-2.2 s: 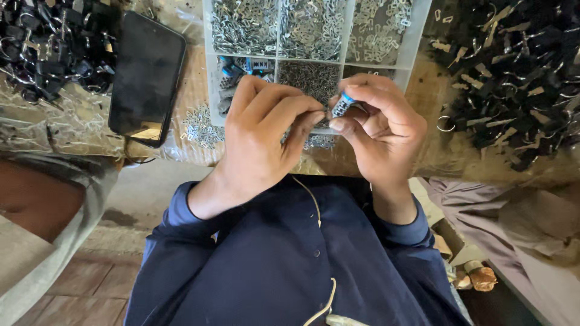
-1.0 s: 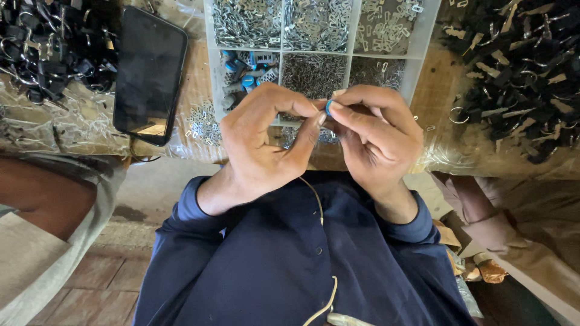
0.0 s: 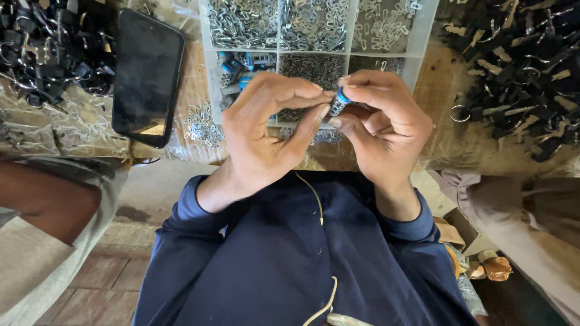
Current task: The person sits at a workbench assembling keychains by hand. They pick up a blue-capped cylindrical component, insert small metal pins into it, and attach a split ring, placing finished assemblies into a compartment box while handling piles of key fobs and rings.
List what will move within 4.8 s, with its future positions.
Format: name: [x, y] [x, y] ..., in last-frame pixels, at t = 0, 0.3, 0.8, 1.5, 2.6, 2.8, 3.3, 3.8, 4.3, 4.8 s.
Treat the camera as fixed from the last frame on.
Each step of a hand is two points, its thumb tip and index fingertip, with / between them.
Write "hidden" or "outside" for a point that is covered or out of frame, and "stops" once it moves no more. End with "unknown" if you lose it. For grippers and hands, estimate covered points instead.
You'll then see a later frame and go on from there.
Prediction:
blue-capped lock cylinder: [340, 102] [334, 103] [336, 103] [349, 89] [343, 91] [340, 97] [333, 105] [344, 96] [344, 105] [344, 94]
left hand: [318, 107]/[311, 87] [316, 109]/[304, 96] [317, 104]/[300, 94] [313, 92]/[319, 79] [308, 97]/[320, 79] [313, 108]/[315, 96] [317, 108]/[319, 97] [320, 98]/[317, 91] [327, 113]/[325, 101] [310, 94]/[310, 85]
right hand: [333, 115]/[349, 89] [331, 116]/[344, 97] [332, 112]/[347, 96] [342, 102]/[358, 77] [336, 106]/[351, 80] [334, 109]/[349, 88] [328, 116]/[338, 102] [333, 110]/[355, 83] [332, 113]/[353, 101] [333, 107]/[353, 85]

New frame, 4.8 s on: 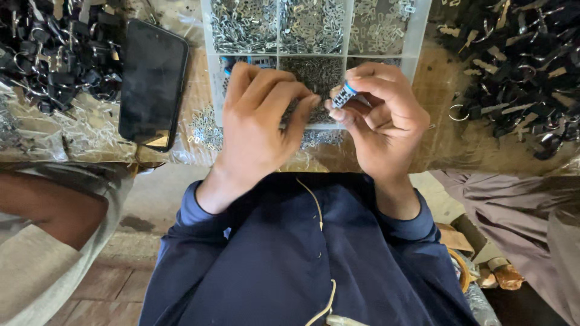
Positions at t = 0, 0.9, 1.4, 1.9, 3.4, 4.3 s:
blue-capped lock cylinder: [343, 96] [347, 103] [357, 194] [364, 194] [407, 192] [339, 193]
left hand: [310, 97]/[310, 87] [274, 102]/[267, 75] [504, 41]/[519, 30] [453, 120]/[454, 119] [367, 171]/[373, 136] [329, 191]/[325, 187]
right hand: [332, 108]/[351, 86] [337, 123]/[353, 92] [345, 203]/[362, 188] [354, 204]/[373, 191] [389, 209]/[424, 188] [333, 206]/[344, 184]

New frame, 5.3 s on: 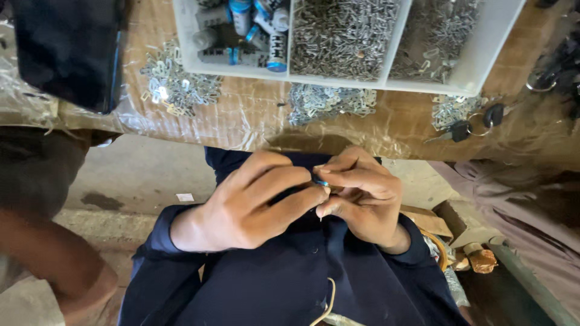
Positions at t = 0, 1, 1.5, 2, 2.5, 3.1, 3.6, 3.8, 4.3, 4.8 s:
blue-capped lock cylinder: [323, 186] [337, 182] [327, 180] [350, 182] [344, 179] [318, 210] [364, 189] [347, 193] [333, 177] [291, 215]
left hand: [297, 202]/[308, 192] [288, 170]/[293, 162] [315, 203]/[329, 187] [283, 171]/[300, 163] [339, 191]/[353, 181] [314, 210]/[319, 185] [325, 158]/[328, 135] [298, 164]/[311, 154] [312, 195]/[323, 179] [288, 234]/[290, 212]
right hand: [323, 209]/[325, 178] [328, 196]/[345, 165] [320, 201]/[329, 176] [337, 198]/[358, 168] [335, 199]/[352, 173] [321, 220]/[324, 195] [360, 208]/[371, 182] [343, 208]/[357, 185] [329, 199]/[339, 168] [304, 233]/[292, 205]

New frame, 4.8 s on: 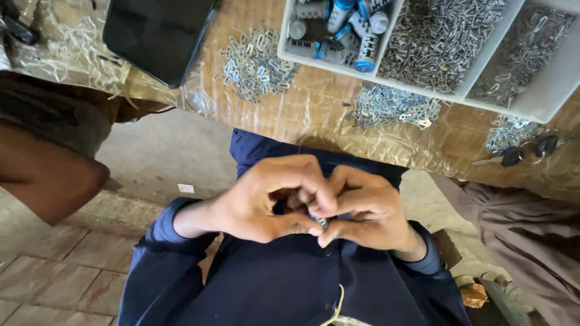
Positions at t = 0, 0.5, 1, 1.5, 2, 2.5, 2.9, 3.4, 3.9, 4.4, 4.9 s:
blue-capped lock cylinder: [319, 217] [349, 197] [360, 190] [358, 193] [347, 194] [380, 206] [361, 195] [351, 188] [368, 198] [367, 193] [359, 184]
left hand: [320, 235]/[327, 213] [289, 151]/[294, 145] [289, 145]/[292, 141] [344, 205]/[365, 196] [327, 212]/[342, 198] [332, 157]/[348, 138] [346, 209]/[355, 203] [334, 190]/[339, 159] [297, 152]/[286, 106] [297, 146]/[301, 122] [344, 200]/[346, 195]
right hand: [329, 237]/[323, 207] [345, 211]/[354, 184] [352, 204]/[369, 176] [351, 212]/[365, 184] [345, 216]/[355, 189] [377, 226]/[389, 199] [355, 211]/[374, 182] [348, 206]/[356, 178] [362, 214]/[374, 186] [358, 204]/[374, 178] [351, 205]/[364, 173]

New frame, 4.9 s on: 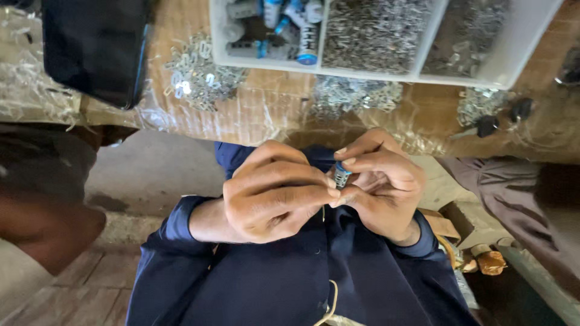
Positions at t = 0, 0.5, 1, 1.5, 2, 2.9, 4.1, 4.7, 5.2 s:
blue-capped lock cylinder: [342, 175] [361, 198] [517, 162] [347, 153] hidden hidden hidden hidden hidden
pair of black-headed keys on a ring: [503, 119] [503, 119] [415, 139] [274, 171] hidden hidden hidden hidden hidden
blue-capped lock cylinder: hidden hidden hidden hidden hidden [431, 37] [416, 47] [393, 58] [420, 42]
left hand: [326, 194]/[324, 190] [359, 217]/[386, 176] [455, 156]/[482, 142] [348, 143]/[341, 120] [269, 35]/outside [351, 43]/[366, 19] [381, 58]/[396, 37] [379, 66]/[387, 50] [384, 51]/[400, 25]
right hand: [336, 197]/[345, 163] [365, 219]/[374, 191] [522, 177]/[535, 161] [354, 160]/[347, 149] [413, 83]/[420, 63] [453, 36]/[455, 7] [391, 78]/[439, 33] [387, 71]/[413, 45] [398, 70]/[448, 21]

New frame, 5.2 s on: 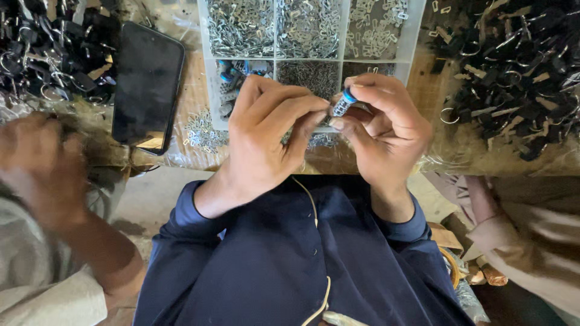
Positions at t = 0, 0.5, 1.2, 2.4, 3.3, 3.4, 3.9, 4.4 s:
left hand: [318, 112]/[321, 100] [322, 118]/[320, 106] [324, 120]/[322, 107] [312, 97]/[309, 94] [313, 102]/[312, 90] [315, 97]/[311, 93] [314, 101]/[312, 89] [315, 112]/[321, 99]
right hand: [335, 120]/[356, 92] [331, 120]/[345, 101] [330, 122]/[351, 106] [334, 114]/[355, 91] [331, 111]/[350, 87] [333, 109]/[351, 87] [333, 113]/[351, 87] [329, 115]/[346, 93]

